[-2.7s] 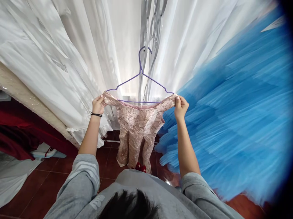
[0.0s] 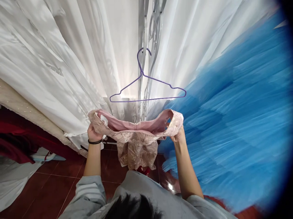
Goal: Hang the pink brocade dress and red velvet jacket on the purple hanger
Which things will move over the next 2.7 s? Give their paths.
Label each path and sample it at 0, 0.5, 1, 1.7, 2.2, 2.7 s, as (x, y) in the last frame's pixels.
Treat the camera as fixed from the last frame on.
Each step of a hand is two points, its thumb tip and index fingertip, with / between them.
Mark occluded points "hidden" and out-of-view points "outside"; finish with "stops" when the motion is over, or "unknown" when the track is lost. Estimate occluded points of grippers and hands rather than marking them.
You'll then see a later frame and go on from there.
pink brocade dress: (137, 140) (132, 139) (130, 130) (144, 126) (146, 125) (147, 124)
left hand: (98, 121)/(98, 116) (97, 111)/(98, 110) (114, 96)/(114, 93) (110, 99)/(109, 97) (113, 101)/(112, 99) (110, 100)/(108, 99)
right hand: (168, 124)/(170, 119) (158, 118)/(160, 116) (160, 114)/(163, 111) (182, 102)/(184, 100) (184, 101)/(186, 99) (182, 91)/(183, 93)

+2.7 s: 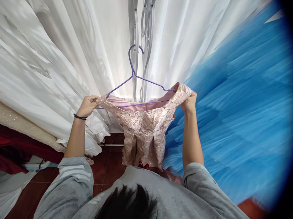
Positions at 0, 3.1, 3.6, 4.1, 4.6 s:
pink brocade dress: (144, 125) (137, 127) stops
red velvet jacket: (144, 165) (138, 161) (138, 156) (127, 159) (134, 168)
right hand: (178, 89)/(179, 91) (140, 155)/(140, 154) (167, 148)/(163, 144) (165, 149)/(157, 148) (136, 158)/(134, 161)

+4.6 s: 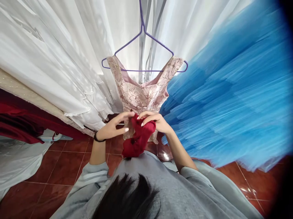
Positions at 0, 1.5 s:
red velvet jacket: (139, 136) (120, 124)
left hand: (131, 134)/(138, 121) (89, 112)/(92, 108)
right hand: (144, 125)/(141, 127) (149, 123)/(143, 120)

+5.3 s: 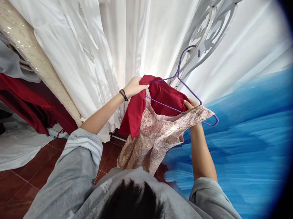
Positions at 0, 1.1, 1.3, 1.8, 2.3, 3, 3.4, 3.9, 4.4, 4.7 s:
red velvet jacket: (149, 97) (150, 110) (162, 111) (168, 109) (178, 110) (165, 110) (164, 110) (165, 115) (169, 111) (166, 107)
left hand: (148, 81)/(147, 79) (146, 89)/(143, 90) (144, 91)/(140, 92) (143, 93)/(136, 94) (143, 93)/(139, 97) (142, 94)/(142, 89) (163, 93)/(161, 94) (164, 85)/(160, 89) (163, 103)/(164, 98) (164, 108)/(163, 101)
right hand: (184, 99)/(182, 99) (193, 128)/(189, 128) (225, 117)/(216, 114) (250, 102)/(248, 99) (272, 104)/(251, 93) (156, 132)/(154, 126) (166, 114)/(162, 115) (156, 97)/(155, 97) (171, 123)/(169, 123) (182, 140)/(175, 145)

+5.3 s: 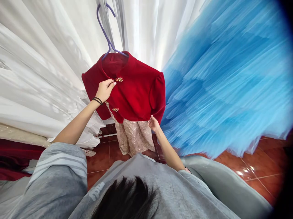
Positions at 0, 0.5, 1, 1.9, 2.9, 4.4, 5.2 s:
red velvet jacket: (127, 88) (128, 89) (125, 94) (123, 94) (124, 96) (124, 97) (125, 94)
left hand: (115, 80)/(113, 86) (103, 78)/(102, 76) (94, 79)/(92, 75) (95, 74)/(94, 77) (109, 75)/(102, 59) (113, 75)/(116, 74) (111, 101)/(106, 96)
right hand: (150, 114)/(150, 118) (152, 108)/(152, 113) (144, 67)/(142, 66) (135, 60)/(136, 59) (131, 62)/(133, 50) (112, 83)/(111, 86) (120, 93)/(116, 77)

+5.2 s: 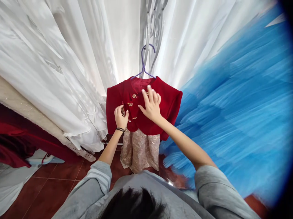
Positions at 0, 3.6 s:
left hand: (128, 110)/(125, 105) (115, 124)/(113, 120)
right hand: (140, 104)/(140, 91) (162, 123)/(162, 118)

